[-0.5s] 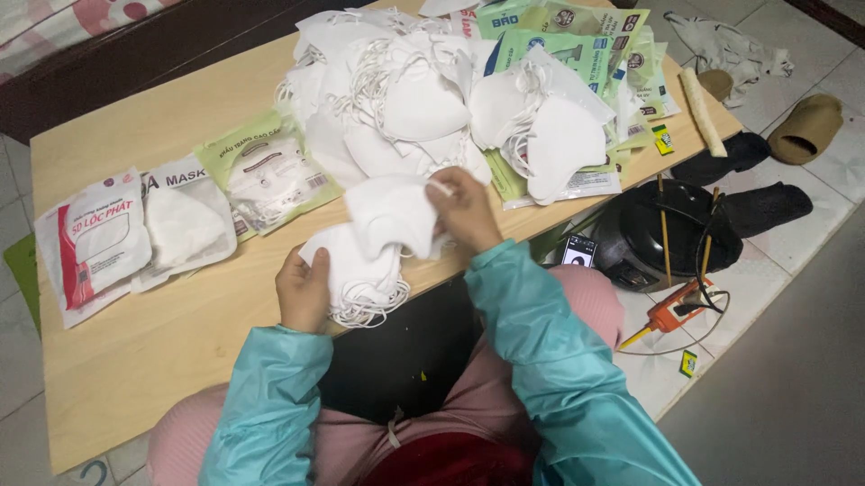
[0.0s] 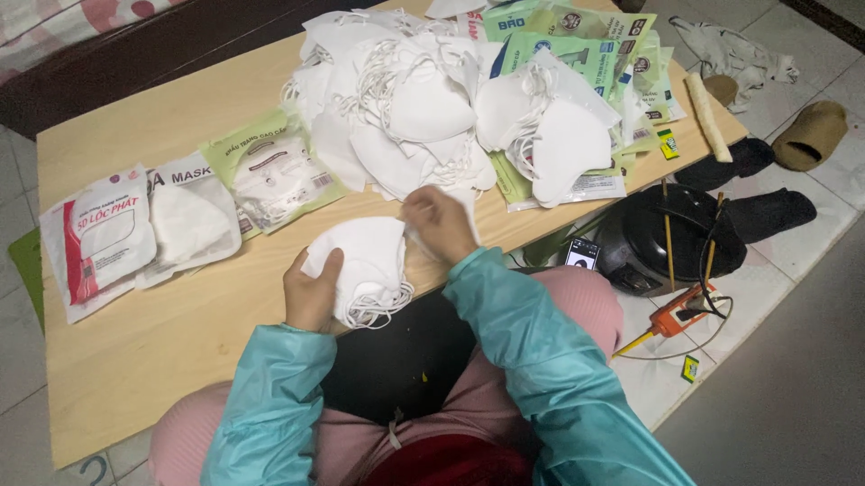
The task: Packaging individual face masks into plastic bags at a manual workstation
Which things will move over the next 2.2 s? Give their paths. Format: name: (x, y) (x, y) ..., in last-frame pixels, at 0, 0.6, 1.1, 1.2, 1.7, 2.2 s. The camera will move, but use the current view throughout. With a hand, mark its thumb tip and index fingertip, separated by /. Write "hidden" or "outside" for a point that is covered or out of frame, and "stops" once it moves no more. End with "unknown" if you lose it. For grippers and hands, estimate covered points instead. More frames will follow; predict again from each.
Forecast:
stack of white face masks: (361, 267) (366, 261) (341, 258) (343, 258) (324, 264) (347, 262)
left hand: (344, 250)/(337, 244) (332, 246)/(325, 241) (290, 238)/(299, 235) (261, 247)/(294, 248) (264, 267)/(269, 245) (296, 260)/(309, 241)
right hand: (403, 209)/(405, 200) (455, 196)/(459, 187) (356, 220)/(360, 205) (355, 222)/(359, 206) (361, 245)/(385, 212) (371, 266)/(388, 206)

